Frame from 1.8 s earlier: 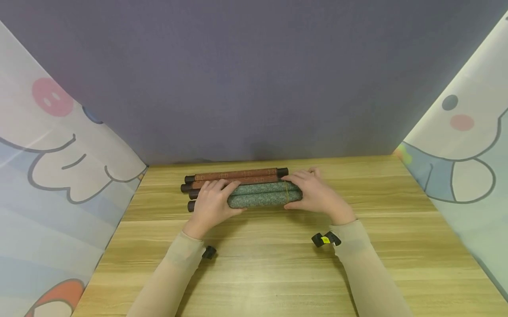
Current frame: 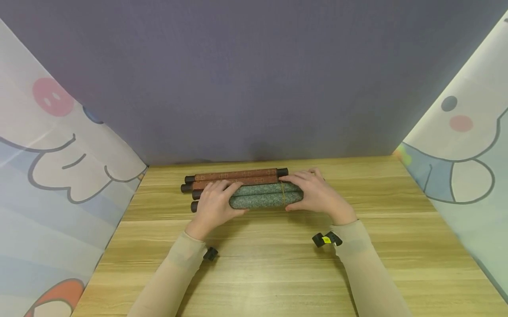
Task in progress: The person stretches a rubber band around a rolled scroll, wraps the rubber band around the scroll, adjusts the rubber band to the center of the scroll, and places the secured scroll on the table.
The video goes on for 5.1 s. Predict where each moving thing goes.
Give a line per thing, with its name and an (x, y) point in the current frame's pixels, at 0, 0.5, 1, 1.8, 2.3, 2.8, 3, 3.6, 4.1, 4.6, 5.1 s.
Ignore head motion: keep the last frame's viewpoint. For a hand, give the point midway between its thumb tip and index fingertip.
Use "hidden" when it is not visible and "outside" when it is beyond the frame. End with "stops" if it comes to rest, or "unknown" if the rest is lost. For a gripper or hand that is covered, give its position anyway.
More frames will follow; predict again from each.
green patterned scroll: (256, 195) (258, 195) (259, 196) (263, 199) (262, 198) (262, 196) (262, 196) (262, 197) (266, 198) (270, 201) (265, 198)
left hand: (243, 200) (244, 199) (244, 200) (248, 203) (246, 203) (247, 201) (247, 201) (247, 201) (250, 203) stops
right hand: (283, 196) (283, 197) (282, 197) (268, 204) (273, 201) (281, 197) (281, 198) (279, 199) (273, 202) (268, 206) (276, 201)

